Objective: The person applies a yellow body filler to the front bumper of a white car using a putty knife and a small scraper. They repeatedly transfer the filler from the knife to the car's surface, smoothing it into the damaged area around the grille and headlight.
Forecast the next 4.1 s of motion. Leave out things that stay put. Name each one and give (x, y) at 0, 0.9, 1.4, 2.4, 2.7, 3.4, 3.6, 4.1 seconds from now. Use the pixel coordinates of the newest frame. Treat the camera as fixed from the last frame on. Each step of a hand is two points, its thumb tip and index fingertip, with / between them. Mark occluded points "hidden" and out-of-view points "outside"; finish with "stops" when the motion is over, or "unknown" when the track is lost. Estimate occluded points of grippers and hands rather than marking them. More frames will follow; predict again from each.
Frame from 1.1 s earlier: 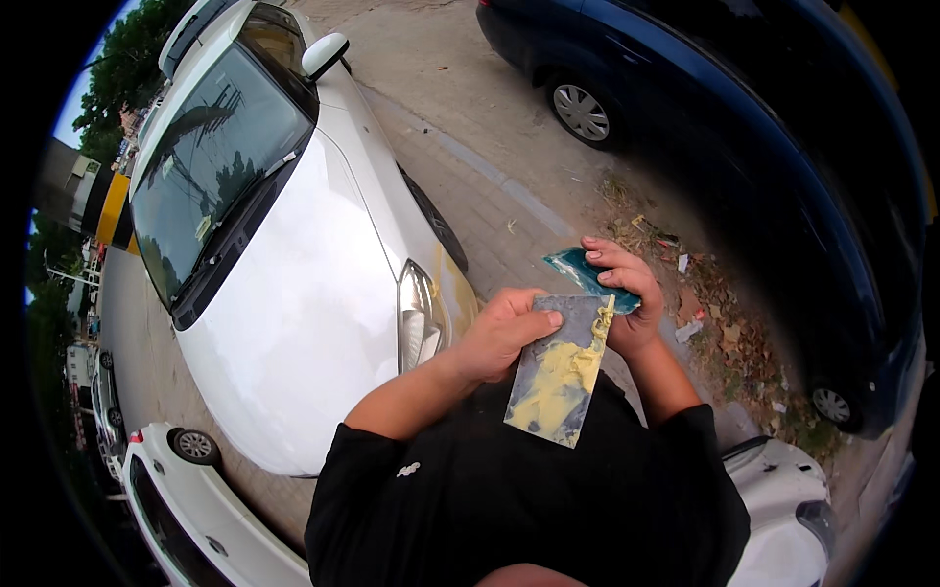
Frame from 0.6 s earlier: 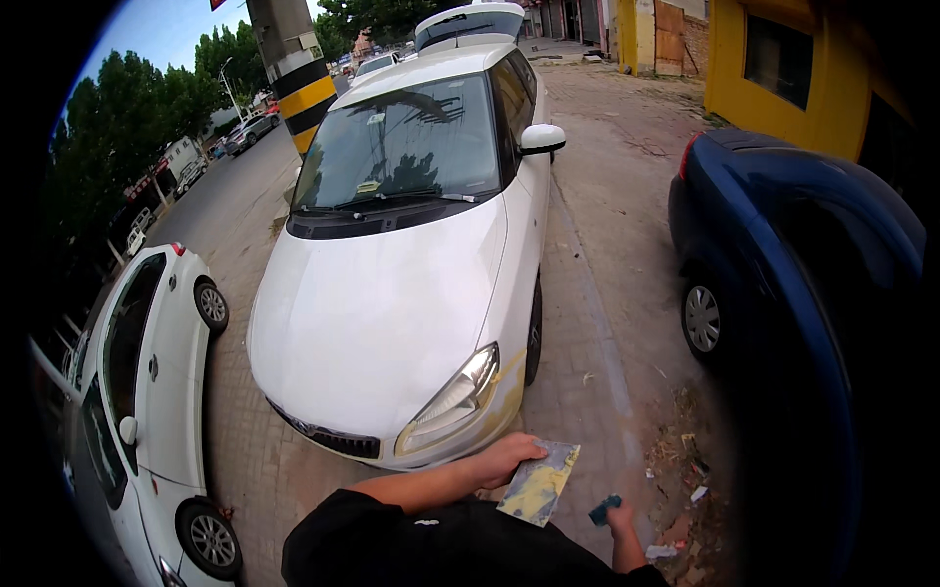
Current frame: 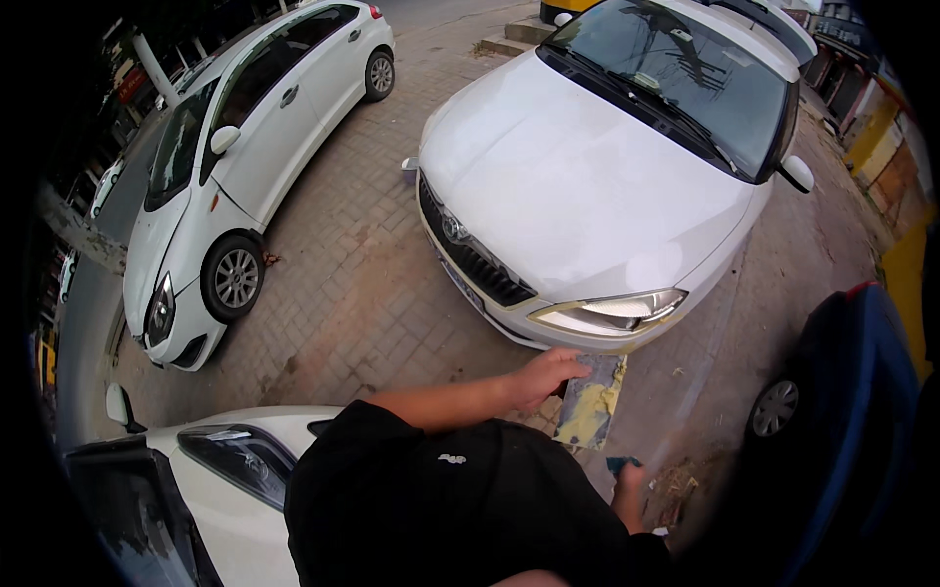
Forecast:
metal putty knife with yellow filler: (590, 401) (341, 292) (321, 208) (364, 123) (370, 135) (367, 143) (367, 142) (366, 115)
teal plastic scraper: (621, 465) (520, 366) (404, 201) (402, 168) (404, 170) (409, 180) stops
clean gray metal scraper: hidden hidden (409, 167) (409, 167) (409, 167) (409, 167) (415, 169) (422, 152)
left hand: (589, 368)/(601, 369) (321, 282)/(331, 280) (305, 204)/(313, 203) (356, 122)/(360, 124) (363, 134)/(367, 137) (362, 143)/(365, 146) (361, 141)/(364, 145) (360, 115)/(364, 118)
right hand: (626, 461)/(632, 459) (525, 359)/(538, 348) (406, 193)/(406, 184) (400, 163)/(404, 166) (404, 165)/(407, 170) (417, 174)/(423, 171) (418, 176)/(424, 176) (429, 158)/(435, 159)

